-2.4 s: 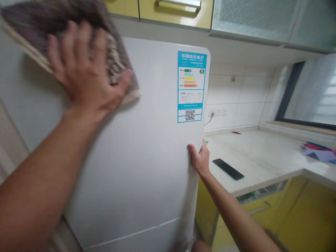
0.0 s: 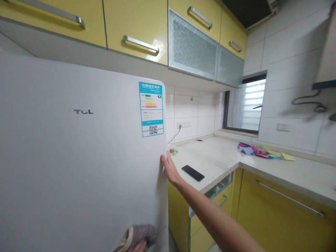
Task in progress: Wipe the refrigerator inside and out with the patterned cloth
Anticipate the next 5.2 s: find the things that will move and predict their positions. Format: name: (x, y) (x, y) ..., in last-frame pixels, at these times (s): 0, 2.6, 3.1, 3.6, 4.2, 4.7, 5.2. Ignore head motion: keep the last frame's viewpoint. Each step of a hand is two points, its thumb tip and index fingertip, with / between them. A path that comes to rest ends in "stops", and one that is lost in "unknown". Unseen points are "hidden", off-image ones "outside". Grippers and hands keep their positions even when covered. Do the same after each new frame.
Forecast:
brown patterned cloth: (136, 237) (158, 88) (132, 80) outside (8, 247) (22, 247) outside
left hand: outside/(157, 248) (167, 81)/(156, 78) (141, 65)/(119, 64) outside (59, 240)/(10, 238) outside/(17, 243) outside
right hand: (166, 153)/(159, 149) (164, 156)/(160, 153) (164, 156)/(160, 155) (164, 156)/(161, 154) (159, 164)/(165, 157) (67, 249)/(73, 236) outside

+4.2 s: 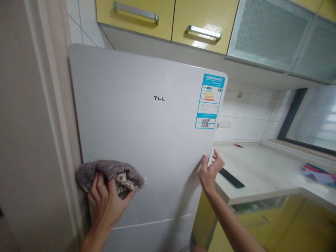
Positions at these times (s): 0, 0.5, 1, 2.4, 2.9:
brown patterned cloth: (110, 176) (119, 180) outside (72, 105) (105, 93)
left hand: (130, 185)/(112, 172) (113, 189)/(116, 176) (126, 237)/(128, 242) (114, 135)/(99, 107) (132, 96)/(111, 69)
right hand: (204, 158)/(209, 152) (137, 193)/(139, 186) (165, 241)/(167, 233) (211, 160)/(216, 152) (207, 156)/(199, 154)

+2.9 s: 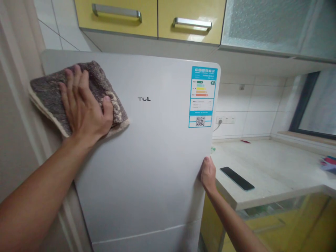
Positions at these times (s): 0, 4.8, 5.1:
brown patterned cloth: (80, 98) (112, 219) (70, 120)
left hand: (113, 98)/(84, 71) (118, 233)/(132, 222) (103, 124)/(77, 96)
right hand: (207, 156)/(199, 154) (209, 158)/(204, 165) (209, 158)/(204, 164)

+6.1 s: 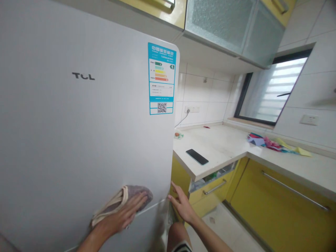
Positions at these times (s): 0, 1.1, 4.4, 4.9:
brown patterned cloth: (122, 205) (167, 163) hidden (164, 77)
left hand: (130, 211)/(147, 200) (176, 182)/(176, 177) unknown
right hand: (169, 196)/(169, 183) (167, 205)/(168, 183) (168, 175)/(170, 165) (169, 181)/(170, 165)

